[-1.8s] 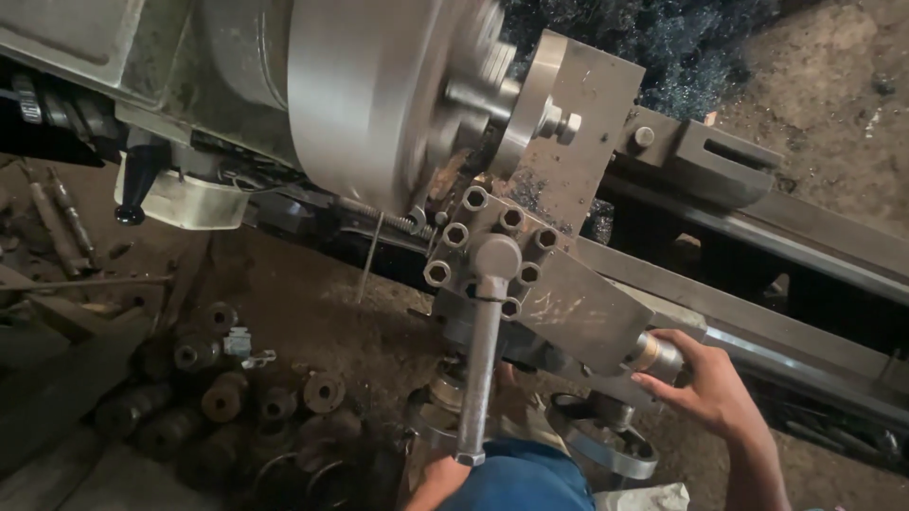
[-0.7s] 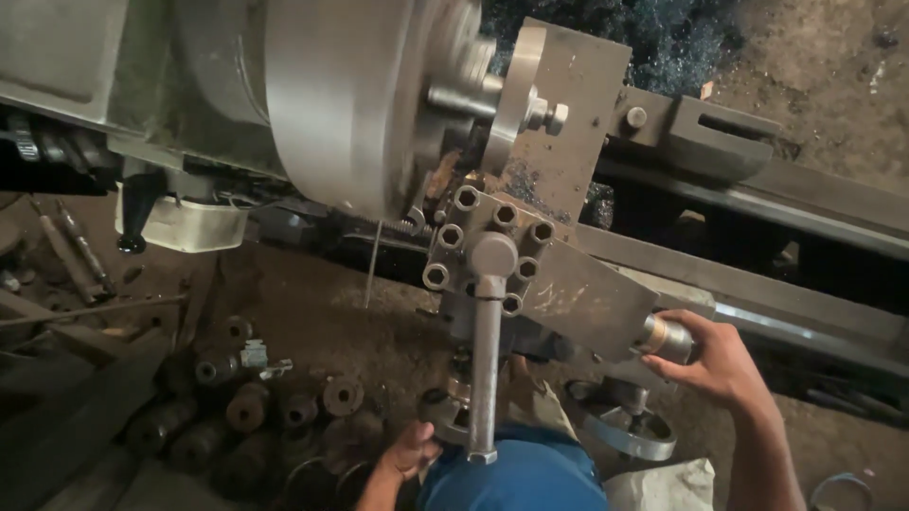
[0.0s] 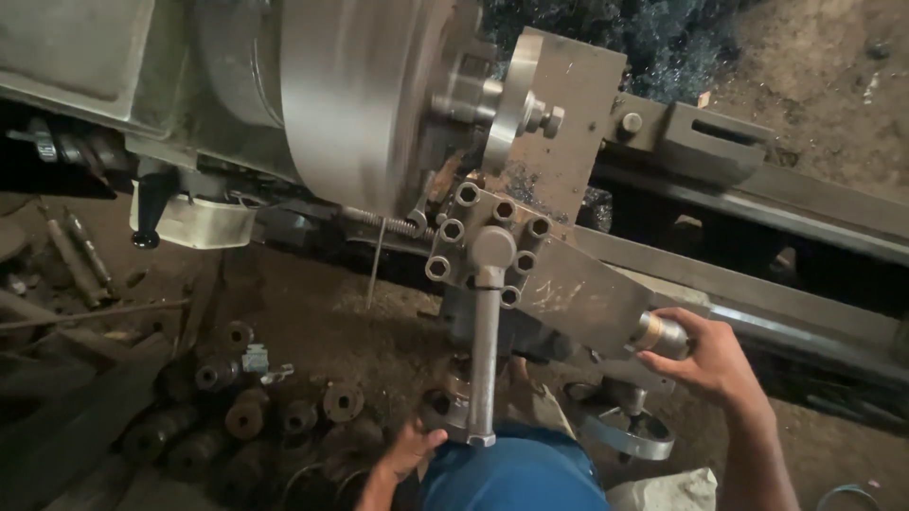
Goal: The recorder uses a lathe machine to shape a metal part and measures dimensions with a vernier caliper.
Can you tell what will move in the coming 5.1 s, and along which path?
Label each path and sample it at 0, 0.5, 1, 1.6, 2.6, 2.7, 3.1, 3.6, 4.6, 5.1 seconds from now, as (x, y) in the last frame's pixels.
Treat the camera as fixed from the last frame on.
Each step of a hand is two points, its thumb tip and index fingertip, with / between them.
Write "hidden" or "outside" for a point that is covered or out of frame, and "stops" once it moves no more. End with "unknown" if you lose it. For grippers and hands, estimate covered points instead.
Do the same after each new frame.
silver compound slide knob: (663, 335) (651, 326) (661, 332) (663, 310) (647, 314) (638, 320) (609, 363) (619, 317) hidden hidden
small steel cross-slide handwheel: (449, 414) (461, 408) (466, 406) (481, 404) (469, 407) (463, 414) (424, 429) (423, 363) (407, 348) (405, 348)
left hand: (442, 433)/(445, 408) (455, 423)/(429, 395) (463, 418)/(456, 384) (478, 419)/(473, 388) (456, 413)/(459, 399) (443, 413)/(446, 421) (403, 427)/(405, 439) (394, 358)/(412, 340) (385, 347)/(398, 319) (378, 352)/(401, 315)
right hand: (637, 360)/(651, 318) (642, 345)/(647, 301) (643, 361)/(649, 317) (662, 311)/(671, 288) (636, 330)/(647, 303) (624, 356)/(629, 324) (600, 380)/(601, 350) (597, 341)/(619, 310) (590, 265)/(606, 255) (585, 266)/(612, 251)

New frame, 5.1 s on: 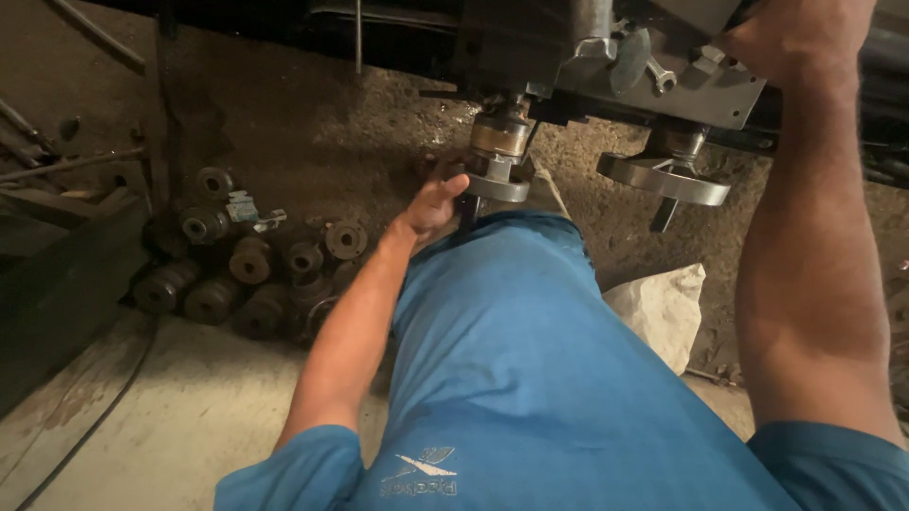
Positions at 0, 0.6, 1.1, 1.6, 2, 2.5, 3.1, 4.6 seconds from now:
silver compound slide knob: hidden hidden hidden (737, 46) (706, 82) (721, 29) (744, 14) outside
small steel cross-slide handwheel: (491, 182) (489, 180) (491, 178) (489, 190) (501, 217) (521, 204) hidden (600, 168)
left hand: (467, 183)/(476, 151) (497, 188)/(475, 154) (502, 188)/(466, 153) (495, 200)/(466, 162) (500, 231)/(475, 201) (518, 225)/(488, 207) outside outside
right hand: (715, 34)/(756, 2) (728, 32)/outside (723, 27)/(768, 1) (697, 78)/(752, 17) (689, 116)/(710, 63) (719, 63)/(722, 10) (744, 53)/(733, 23) (766, 27)/outside

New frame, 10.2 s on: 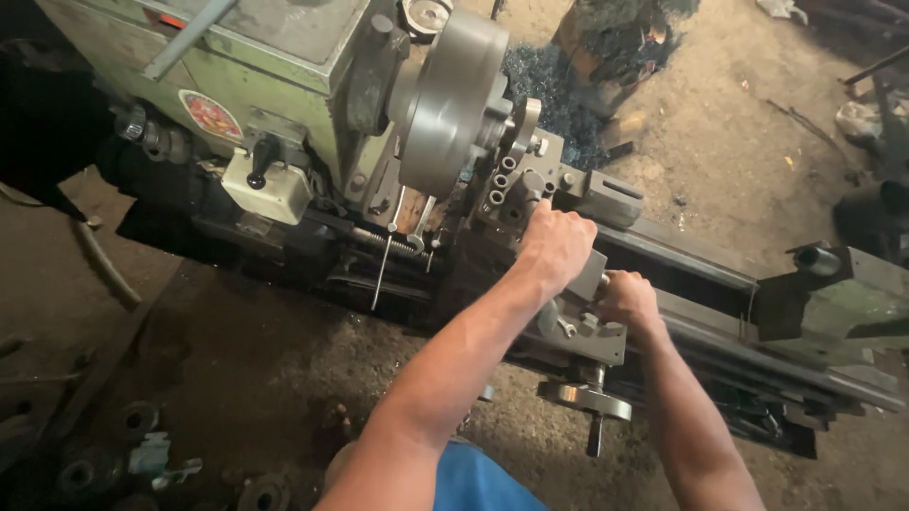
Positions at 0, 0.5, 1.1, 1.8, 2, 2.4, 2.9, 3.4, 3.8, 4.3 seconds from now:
silver compound slide knob: (605, 285) (609, 275) (594, 265) (581, 276) (579, 281) (584, 277) (584, 275) (584, 274) (584, 273) (583, 267)
left hand: (578, 235)/(576, 245) (577, 234)/(578, 239) (574, 215)/(572, 215) (563, 226)/(562, 219) (563, 231)/(563, 223) (568, 231)/(572, 221) (568, 234)/(573, 221) (571, 227)/(579, 218) (570, 230)/(578, 220) (565, 222)/(573, 215)
right hand: (592, 307)/(598, 285) (600, 301)/(599, 284) (599, 284)/(598, 267) (578, 300)/(577, 285) (570, 302)/(570, 283) (575, 297)/(577, 277) stops

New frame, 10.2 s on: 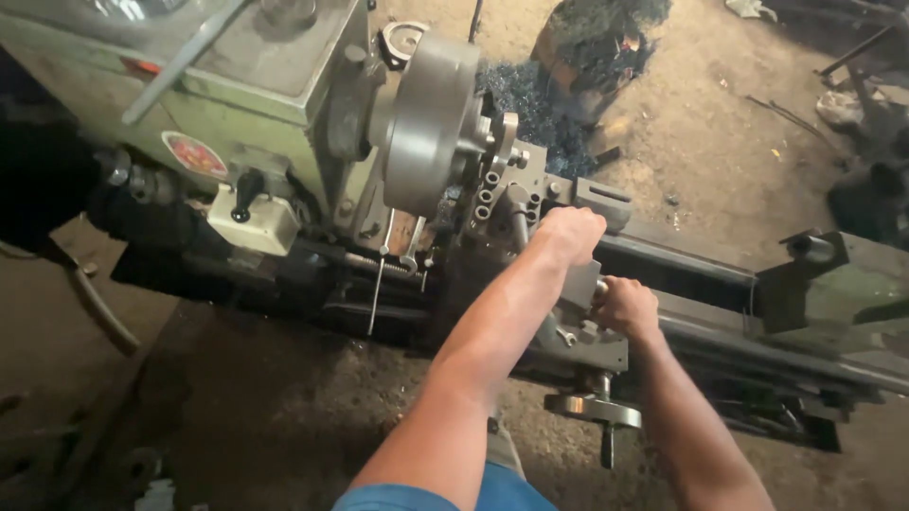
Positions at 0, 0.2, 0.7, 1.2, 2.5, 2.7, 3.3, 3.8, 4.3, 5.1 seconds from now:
left hand: (581, 257)/(585, 242) (577, 255)/(584, 243) (569, 254)/(577, 245) (571, 259)/(583, 249) (572, 260)/(567, 253) (573, 260)/(567, 250) (569, 254)/(568, 245) (559, 245)/(555, 241) (558, 235)/(555, 233) (555, 243)/(551, 240)
right hand: (593, 318)/(596, 293) (597, 320)/(592, 294) (589, 316)/(592, 299) (589, 316)/(592, 293) (594, 329)/(593, 310) (601, 335)/(597, 316) (601, 333)/(597, 310) (600, 323)/(603, 311) (609, 298)/(611, 292) (595, 317)/(595, 302)

